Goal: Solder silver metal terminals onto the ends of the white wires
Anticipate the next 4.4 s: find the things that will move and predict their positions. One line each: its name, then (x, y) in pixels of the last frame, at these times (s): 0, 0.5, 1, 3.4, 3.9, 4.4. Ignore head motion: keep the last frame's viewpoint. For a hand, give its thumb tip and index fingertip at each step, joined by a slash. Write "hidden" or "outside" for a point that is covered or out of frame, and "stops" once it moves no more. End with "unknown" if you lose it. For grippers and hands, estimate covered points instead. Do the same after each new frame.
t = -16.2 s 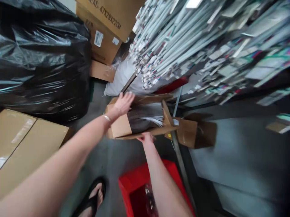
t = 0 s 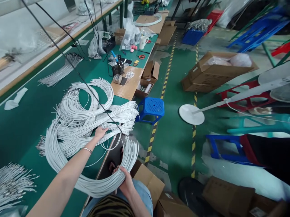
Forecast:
long bundle of white wires: (86, 185) (89, 173) (88, 176) (104, 181) (101, 178) (103, 175)
single white wire: (105, 148) (108, 141) (109, 139) (125, 133) (127, 131) (131, 127)
left hand: (108, 128)/(106, 128) (103, 124)/(103, 124) (105, 134)/(103, 131) (118, 122)/(117, 122) (130, 122)/(130, 124) (130, 105)/(130, 107)
right hand: (120, 164)/(117, 166) (124, 153)/(122, 154) (125, 159)/(122, 160) (134, 173)/(131, 177) (134, 171)/(130, 172) (134, 168)/(131, 171)

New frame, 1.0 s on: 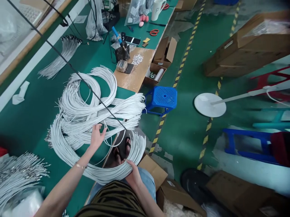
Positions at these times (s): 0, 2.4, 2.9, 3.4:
long bundle of white wires: (91, 172) (106, 178) (103, 174) (105, 172)
single white wire: (110, 139) (127, 131) (130, 131) (133, 127)
left hand: (106, 131)/(104, 128) (121, 118)/(120, 118) (134, 119)/(134, 120) (134, 100)/(134, 101)
right hand: (128, 156)/(125, 157) (136, 170)/(133, 174) (137, 169)/(133, 169) (136, 165)/(133, 168)

